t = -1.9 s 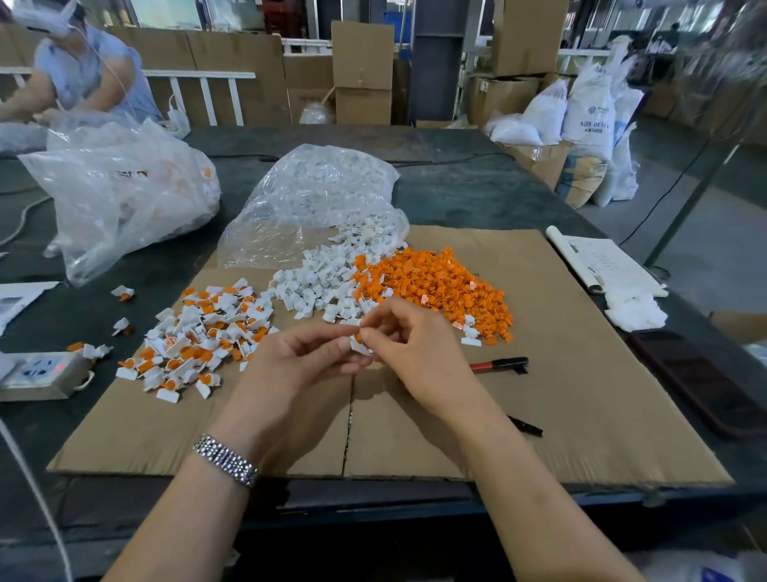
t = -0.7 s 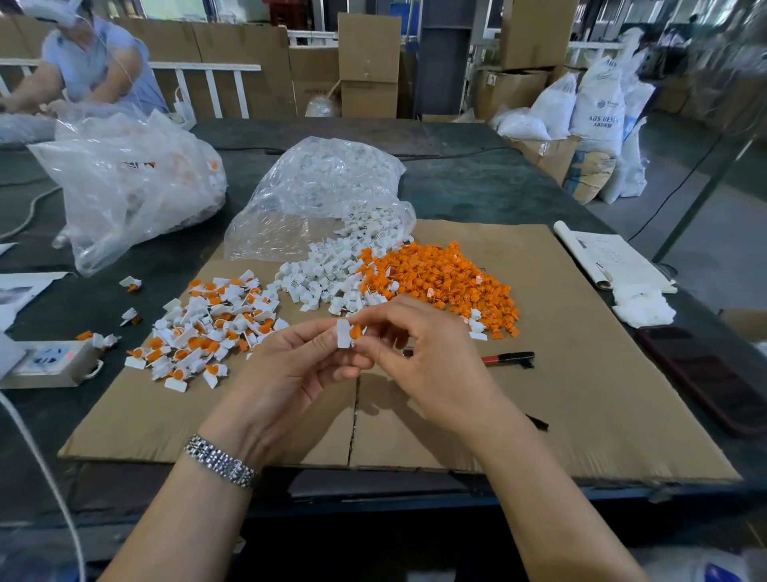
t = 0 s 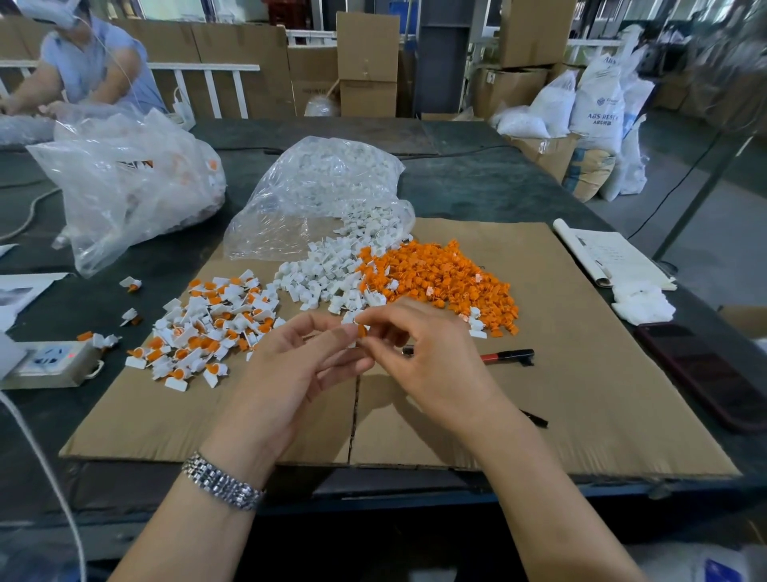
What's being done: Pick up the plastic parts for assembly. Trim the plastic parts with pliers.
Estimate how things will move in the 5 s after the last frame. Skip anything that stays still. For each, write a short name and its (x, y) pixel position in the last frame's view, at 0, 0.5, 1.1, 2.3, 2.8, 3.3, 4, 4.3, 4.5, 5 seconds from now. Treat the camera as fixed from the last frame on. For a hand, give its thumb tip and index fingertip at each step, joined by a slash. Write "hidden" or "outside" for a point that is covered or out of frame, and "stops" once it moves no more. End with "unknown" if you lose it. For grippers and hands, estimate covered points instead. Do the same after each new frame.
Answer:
pliers with red and black handles: (487, 360) (487, 360) (453, 337) (369, 326) (377, 349) (376, 356) (459, 367) stops
small white plastic clip: (349, 329) (344, 333) (336, 323) (328, 313) (327, 313) (330, 318) hidden hidden hidden hidden
small orange plastic insert: (361, 330) (357, 332) (346, 317) (337, 312) (335, 310) (337, 310) hidden hidden hidden hidden
left hand: (356, 332)/(351, 332) (354, 333)/(350, 332) (342, 317)/(342, 321) (336, 312)/(339, 315) (328, 308)/(333, 316) (325, 310)/(334, 312) (238, 311)/(241, 309) (353, 323)/(354, 317) (373, 329)/(365, 318) (367, 321)/(356, 325)
right hand: (364, 338)/(355, 317) (372, 344)/(370, 308) (437, 346)/(450, 357) (331, 321)/(371, 358) (350, 331)/(363, 360) (349, 325)/(368, 371) (411, 338)/(426, 334) (405, 323)/(408, 315) (416, 313)/(412, 309) (385, 316)/(386, 321)

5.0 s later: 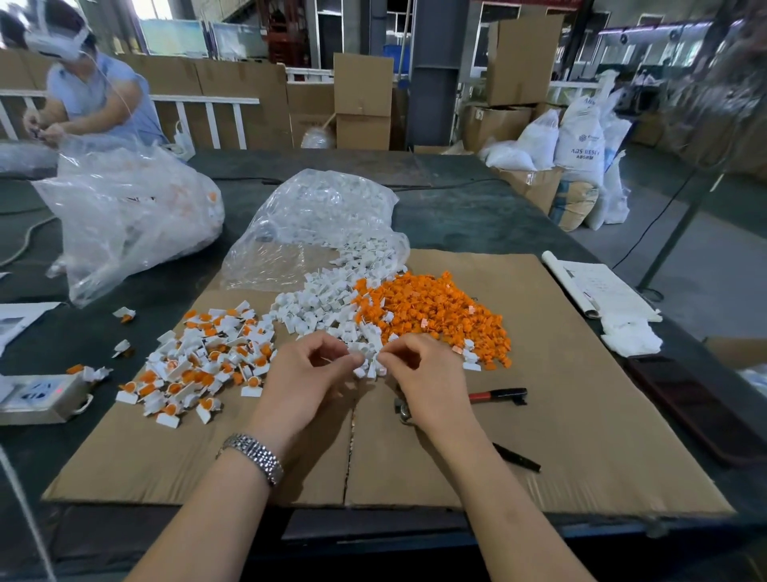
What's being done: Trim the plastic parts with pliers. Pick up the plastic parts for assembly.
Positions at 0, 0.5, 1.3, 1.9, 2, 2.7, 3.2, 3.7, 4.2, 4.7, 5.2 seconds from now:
small orange plastic insert: hidden (385, 331) (376, 344) (370, 357) (370, 356) (370, 363) (367, 362) (365, 360) (366, 359) (362, 367) (360, 365)
left hand: (362, 356)/(350, 360) (357, 360)/(355, 354) (361, 370)/(366, 355) (364, 373)/(361, 354) (362, 369)/(367, 356) (361, 373)/(372, 360) (362, 369)/(368, 347) (350, 372)/(361, 356) (352, 365)/(363, 360) (355, 374)/(354, 366) (357, 373)/(356, 367)
right hand: (379, 351)/(381, 356) (387, 332)/(383, 329) (385, 340)/(379, 339) (373, 353)/(370, 355) (373, 353)/(372, 353) (366, 371)/(363, 361) (365, 354)/(371, 350) (367, 372)/(362, 352) (366, 371)/(364, 350) (360, 377)/(357, 357) (367, 380)/(364, 345)

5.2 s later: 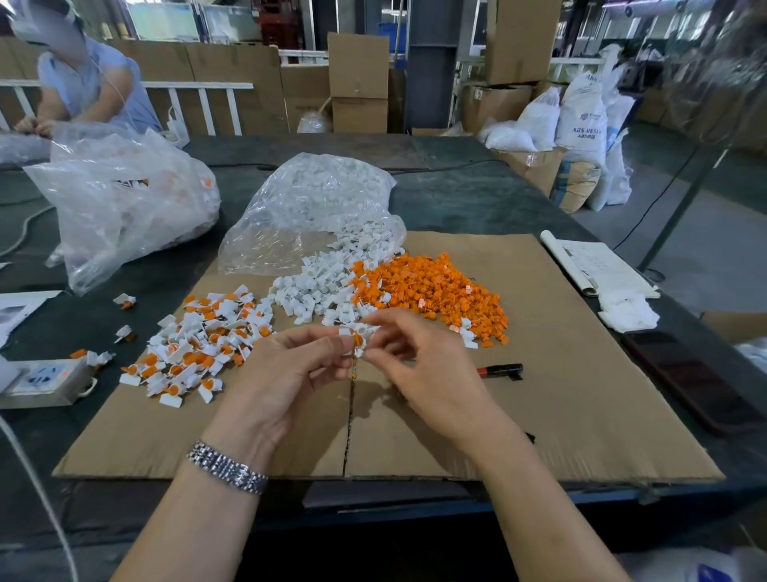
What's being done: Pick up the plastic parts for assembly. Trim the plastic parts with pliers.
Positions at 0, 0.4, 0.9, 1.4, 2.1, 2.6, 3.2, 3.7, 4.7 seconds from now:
pliers with red and black handles: (482, 376) (451, 383) (392, 348) (378, 348) (440, 376) (438, 388) stops
small white plastic clip: (346, 340) (341, 333) (336, 307) (336, 309) (315, 327) hidden hidden hidden hidden
small orange plastic insert: (357, 340) (352, 335) (346, 308) (345, 309) (323, 327) hidden hidden hidden hidden
left hand: (354, 346)/(353, 341) (349, 342)/(349, 335) (346, 312)/(343, 308) (339, 311)/(340, 313) (312, 322)/(315, 320) (348, 337)/(355, 330) (349, 344)/(351, 337) (347, 351)/(355, 330) (353, 343)/(369, 329)
right hand: (365, 353)/(360, 320) (433, 398)/(438, 376) (380, 357)/(379, 368) (346, 332)/(366, 370) (403, 393)/(424, 376) (392, 334)/(389, 323) (410, 331)/(405, 329) (378, 315)/(374, 314) (364, 336)/(364, 327)

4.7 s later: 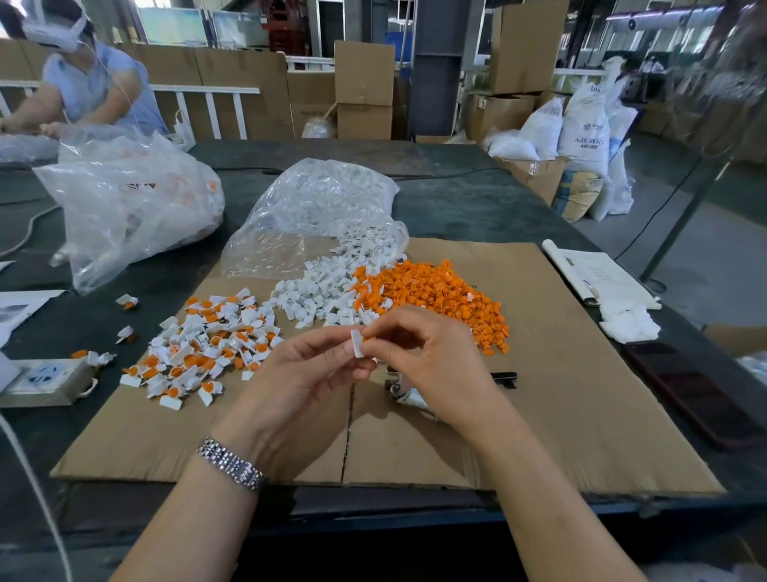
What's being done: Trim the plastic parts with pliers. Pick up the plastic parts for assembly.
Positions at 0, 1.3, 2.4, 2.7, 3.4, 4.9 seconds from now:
pliers with red and black handles: (431, 402) (431, 402) (438, 380) (398, 368) (370, 372) (429, 402)
small white plastic clip: (357, 343) (357, 340) (341, 339) (331, 319) (335, 316) (298, 338)
small orange plastic insert: (366, 343) (369, 341) (351, 343) (342, 320) (343, 317) (306, 339)
left hand: (353, 351)/(369, 337) (350, 342)/(363, 342) (348, 347)/(347, 340) (338, 325)/(340, 322) (333, 312)/(342, 315) (292, 333)/(298, 335)
right hand: (364, 344)/(365, 335) (369, 352)/(366, 325) (422, 392)/(432, 388) (376, 371)/(383, 391) (345, 359)/(350, 384) (399, 370)/(417, 369)

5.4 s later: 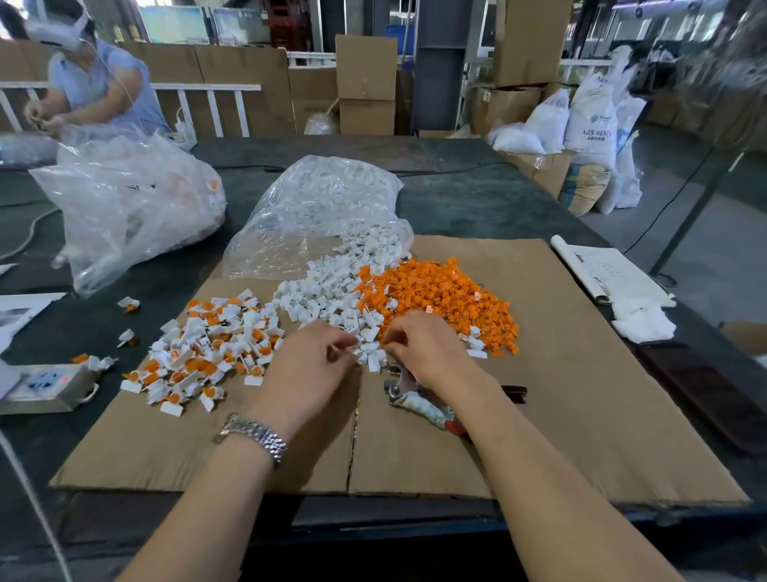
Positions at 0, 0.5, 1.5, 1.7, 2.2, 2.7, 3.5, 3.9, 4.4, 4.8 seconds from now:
pliers with red and black handles: (441, 410) (441, 410) (441, 410) (441, 410) (441, 410) (441, 410) (441, 410) (434, 362) (375, 373) (373, 374)
small white plastic clip: hidden (362, 342) (351, 331) (350, 331) (343, 329) (349, 343) (343, 349) (332, 330) (322, 326) (322, 329)
small orange plastic insert: hidden hidden (359, 333) (363, 333) (357, 334) (359, 344) (354, 345) (342, 331) (331, 323) (332, 326)
left hand: (352, 346)/(354, 335) (359, 343)/(361, 337) (358, 349)/(347, 328) (360, 349)/(348, 324) (348, 336)/(348, 329) (354, 348)/(356, 345) (350, 348)/(349, 343) (339, 333)/(334, 330) (329, 326)/(324, 326) (328, 333)/(322, 330)
right hand: (388, 343)/(385, 341) (411, 327)/(402, 323) (361, 338)/(359, 323) (364, 344)/(359, 324) (356, 345)/(353, 322) (357, 357)/(357, 331) (392, 397)/(408, 340) (416, 373)/(432, 388) (357, 371)/(356, 384) (342, 363)/(364, 395)

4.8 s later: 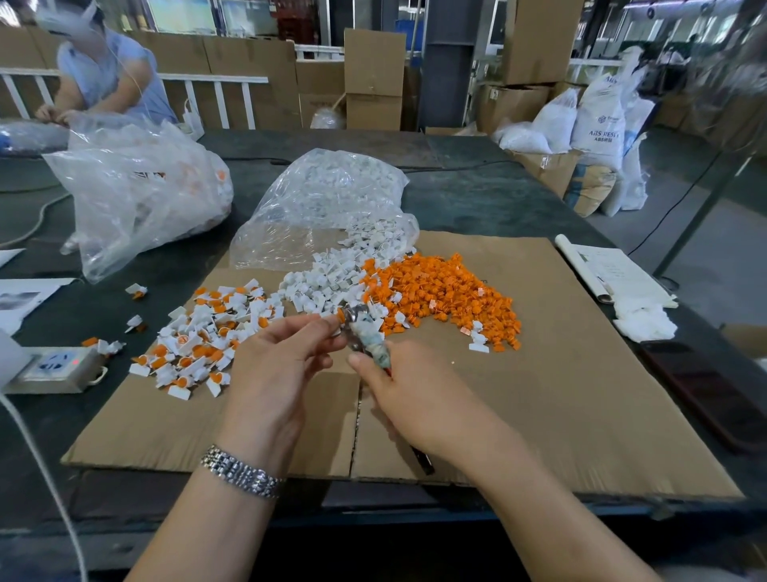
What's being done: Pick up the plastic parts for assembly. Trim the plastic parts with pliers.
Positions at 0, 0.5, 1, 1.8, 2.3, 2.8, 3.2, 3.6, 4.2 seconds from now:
pliers with red and black handles: (381, 360) (429, 379) (443, 389) stops
small white plastic clip: (330, 318) (286, 330) hidden hidden hidden hidden hidden hidden hidden
small orange plastic insert: (339, 316) (293, 331) hidden hidden hidden hidden hidden hidden hidden
left hand: (335, 322)/(329, 319) (282, 324)/(284, 321) (373, 344)/(387, 329) (345, 332)/(352, 328) (349, 338)/(362, 331) (365, 349)/(370, 326) (365, 341)/(367, 315) (371, 342)/(374, 313) (366, 340)/(365, 336)
right hand: (349, 352)/(370, 383) (390, 391)/(418, 378) (396, 328)/(393, 319) (414, 315)/(412, 312) (386, 319)/(383, 312) (372, 328)/(364, 326) (377, 333)/(365, 316) (377, 339)/(370, 314) (374, 341)/(367, 317)

